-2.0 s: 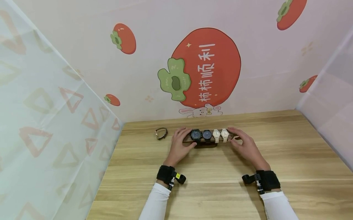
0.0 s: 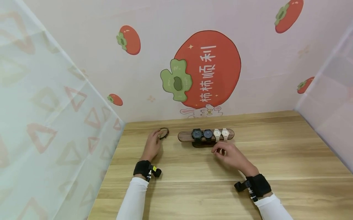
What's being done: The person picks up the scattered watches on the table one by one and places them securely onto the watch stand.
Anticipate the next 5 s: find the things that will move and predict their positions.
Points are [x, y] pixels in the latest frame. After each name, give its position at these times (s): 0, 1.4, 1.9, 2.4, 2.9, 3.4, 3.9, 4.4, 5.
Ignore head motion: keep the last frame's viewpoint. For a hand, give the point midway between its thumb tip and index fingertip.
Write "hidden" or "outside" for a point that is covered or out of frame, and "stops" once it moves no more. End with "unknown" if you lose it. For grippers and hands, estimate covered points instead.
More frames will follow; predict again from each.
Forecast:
white-faced watch with dark strap: [163, 133] [171, 141] [179, 146] [188, 148] [197, 149] [205, 149] [206, 145] stops
left hand: [158, 135] [170, 142] [177, 145] [186, 147] [195, 148] [202, 147] stops
right hand: [211, 154] [210, 156] [210, 156] [210, 156] [206, 152] [203, 150] [206, 146] [208, 145] [208, 144]

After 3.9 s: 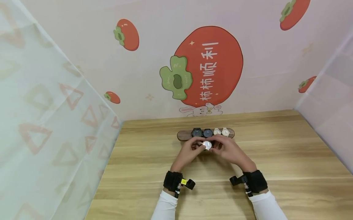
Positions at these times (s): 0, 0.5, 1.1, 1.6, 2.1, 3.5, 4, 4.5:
right hand: [206, 146] [208, 145] [209, 144] [206, 146] [206, 146] [213, 144] [221, 137] [227, 135]

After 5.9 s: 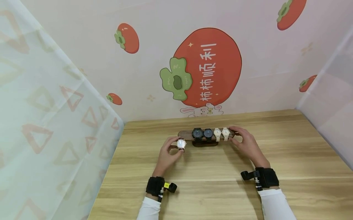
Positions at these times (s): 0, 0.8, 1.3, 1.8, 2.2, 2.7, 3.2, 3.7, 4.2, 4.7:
white-faced watch with dark strap: [181, 144] [175, 141] [175, 137] [177, 136] [178, 136] [180, 136] [180, 136] [181, 136] stops
left hand: [180, 144] [173, 141] [173, 138] [175, 137] [176, 137] [178, 137] [179, 137] [179, 137] stops

